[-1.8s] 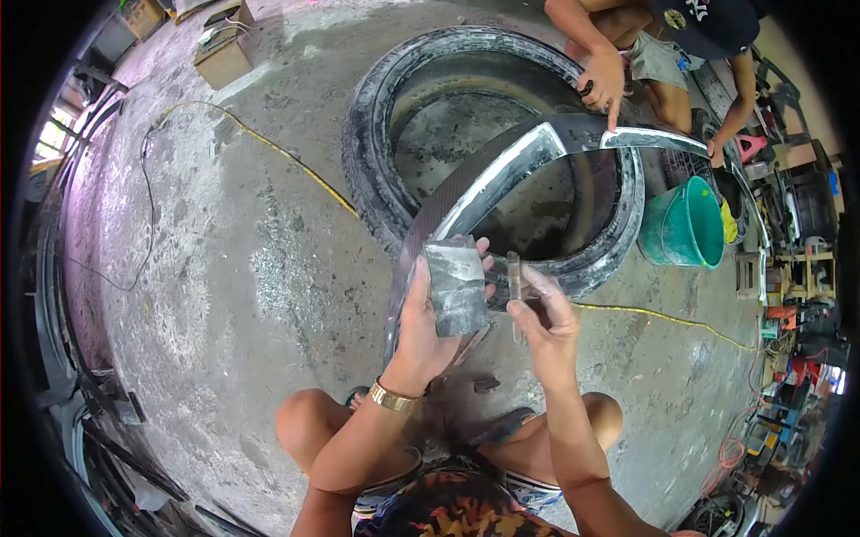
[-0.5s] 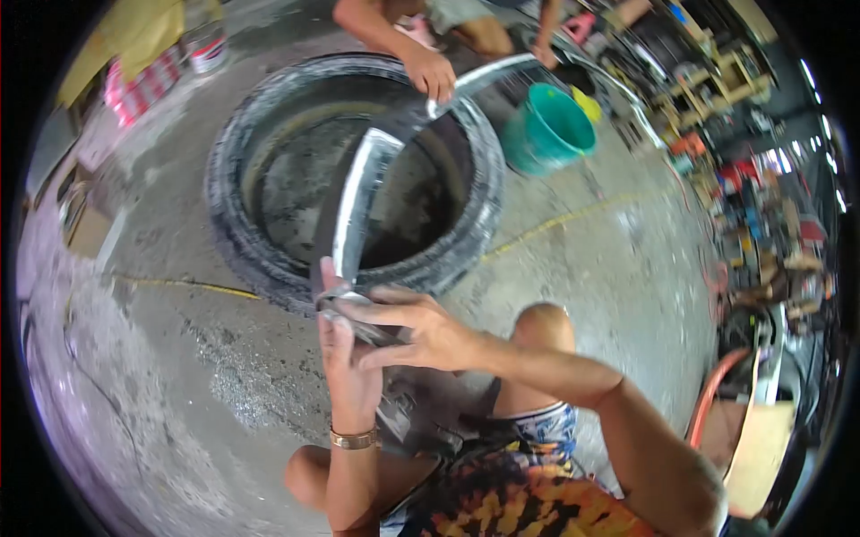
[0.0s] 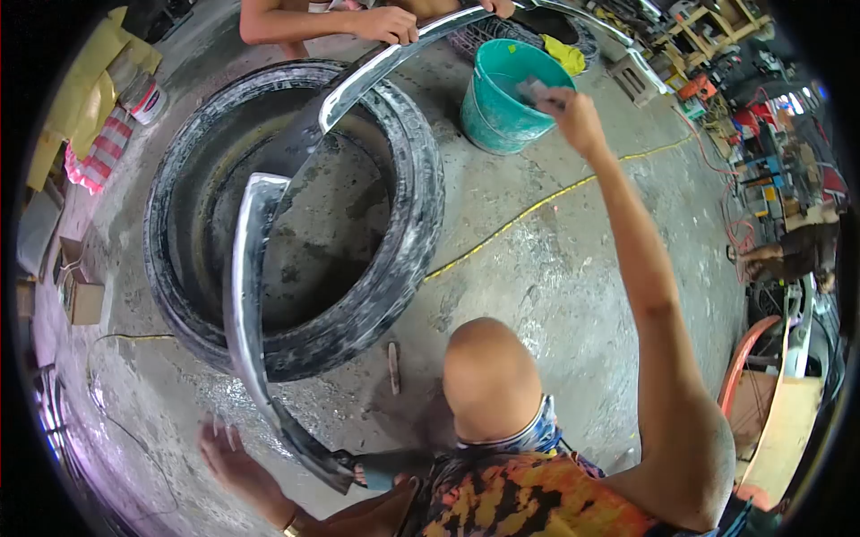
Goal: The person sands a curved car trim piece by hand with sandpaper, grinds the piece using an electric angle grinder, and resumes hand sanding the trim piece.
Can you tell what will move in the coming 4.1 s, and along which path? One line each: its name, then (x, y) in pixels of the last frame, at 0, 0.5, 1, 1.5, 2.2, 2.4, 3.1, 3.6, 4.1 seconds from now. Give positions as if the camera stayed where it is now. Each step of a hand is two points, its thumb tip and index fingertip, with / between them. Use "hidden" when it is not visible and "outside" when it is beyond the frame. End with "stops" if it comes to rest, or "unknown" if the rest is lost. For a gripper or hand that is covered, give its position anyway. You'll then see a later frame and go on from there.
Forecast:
gray sandpaper sheet: (537, 93) (516, 91) (496, 90) (264, 393) (254, 389) (260, 386) (271, 403) (287, 421) (292, 426)
curved carbon-fiber car trim piece: (266, 188) (266, 188) (266, 188) (266, 188) (266, 188) (278, 181) stops
left hand: (208, 436)/(201, 418) (244, 484)/(236, 476) (233, 427)/(228, 420) (235, 396)/(251, 396) (219, 391)/(231, 394) (242, 380)/(256, 383) (247, 381)/(268, 369) stops
right hand: (540, 104)/(537, 92) (508, 89)/(505, 84) (513, 100)/(502, 91) (293, 389)/(264, 386) (264, 401)/(246, 390) (273, 395)/(256, 386) (285, 412)/(266, 406) (301, 430)/(284, 425) (310, 436)/(290, 432)

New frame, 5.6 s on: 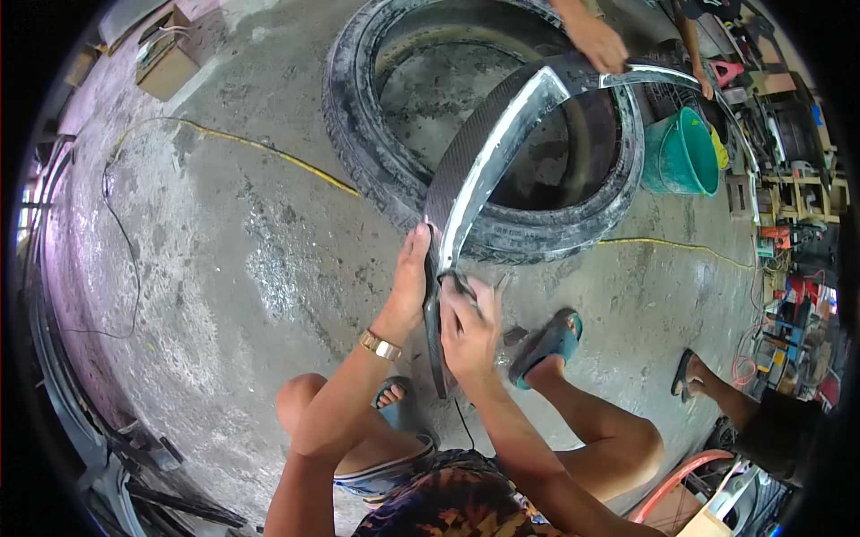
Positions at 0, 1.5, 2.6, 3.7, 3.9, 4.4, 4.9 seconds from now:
gray sandpaper sheet: (458, 283) (470, 264) (458, 309) (461, 270) (461, 291) (474, 221) (473, 219)
right hand: (447, 311)/(446, 292) (454, 282)/(459, 266) (445, 314)/(451, 295) (449, 285)/(453, 265) (452, 282)/(455, 262) (478, 248)/(471, 225) (472, 244)/(471, 218)

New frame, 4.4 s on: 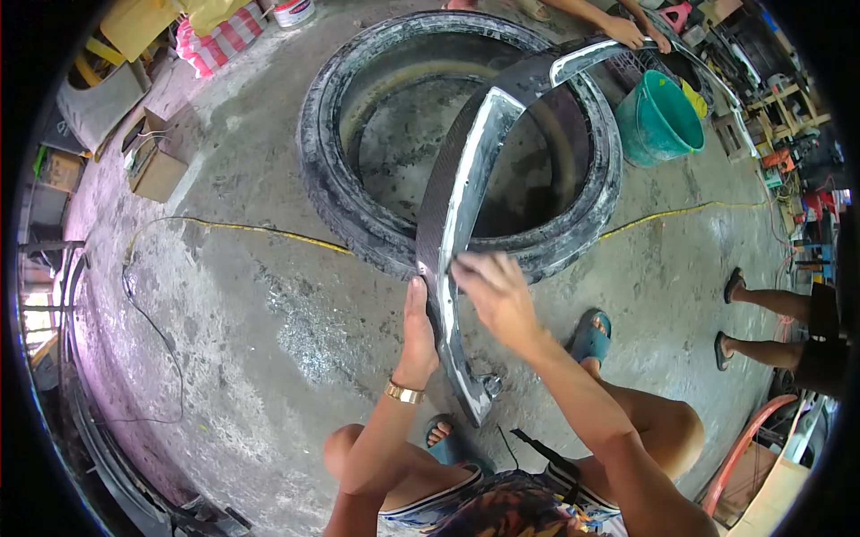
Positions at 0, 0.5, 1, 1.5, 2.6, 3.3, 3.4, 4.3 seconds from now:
gray sandpaper sheet: (460, 263) (458, 261) (452, 281) (450, 263) (455, 254) (449, 230) (450, 282) (447, 302)
right hand: (470, 286)/(458, 268) (464, 284)/(455, 262) (459, 301)/(449, 283) (458, 288)/(448, 269) (459, 269)/(450, 257) (457, 250)/(446, 228) (457, 296)/(446, 277) (457, 308)/(445, 294)

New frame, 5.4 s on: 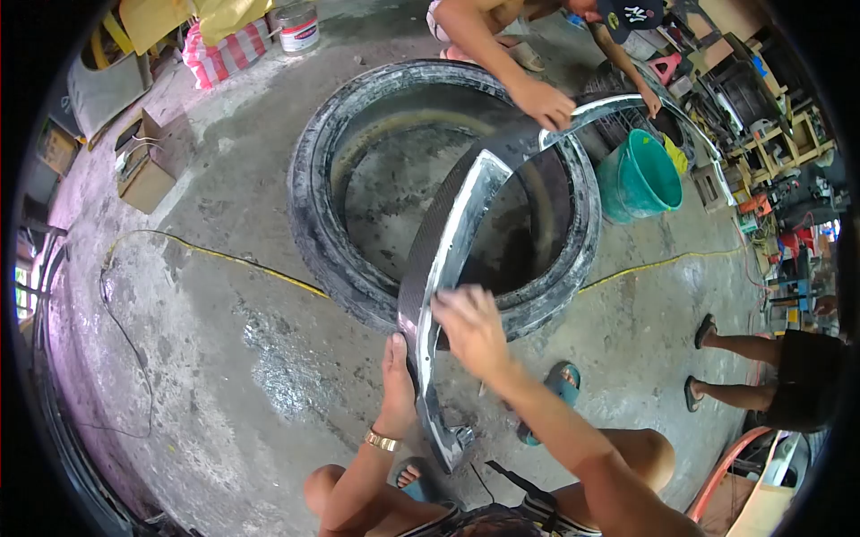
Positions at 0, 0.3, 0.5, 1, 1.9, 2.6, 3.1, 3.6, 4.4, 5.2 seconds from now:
gray sandpaper sheet: (439, 299) (452, 259) (445, 288) (441, 301) (436, 341) (437, 343) (434, 345) (441, 308) (577, 309) (682, 334)
left hand: (395, 331)/(413, 327) (397, 332)/(414, 329) (397, 331)/(413, 326) (391, 330)/(412, 326) (386, 330)/(413, 329) (393, 333)/(417, 326) (392, 332)/(418, 330) (394, 335)/(415, 327) (411, 361)/(379, 334) (605, 288)/(595, 271)
right hand: (447, 313)/(437, 297) (456, 279)/(448, 265) (450, 297)/(441, 285) (441, 318)/(434, 299) (443, 358)/(431, 338) (439, 369)/(433, 350) (438, 373)/(430, 350) (438, 334)/(432, 312) (567, 307)/(571, 296) (675, 345)/(676, 329)

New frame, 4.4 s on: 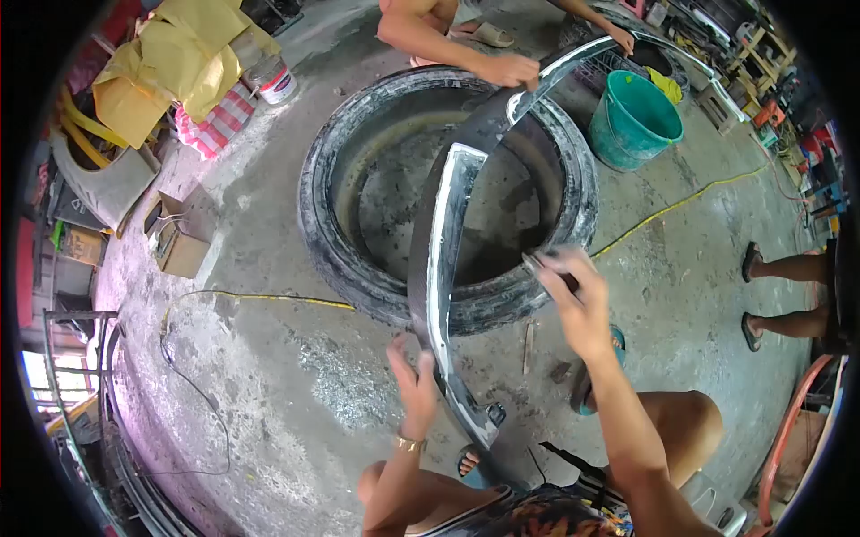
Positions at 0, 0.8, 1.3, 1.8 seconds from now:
gray sandpaper sheet: (551, 270) (678, 271) (639, 171) (630, 124)
left hand: (428, 350)/(400, 332) (573, 242)/(568, 228) (622, 168)/(616, 164) (557, 200)/(540, 195)
right hand: (540, 270)/(541, 258) (671, 285)/(670, 267) (654, 191)/(649, 176) (636, 120)/(631, 120)

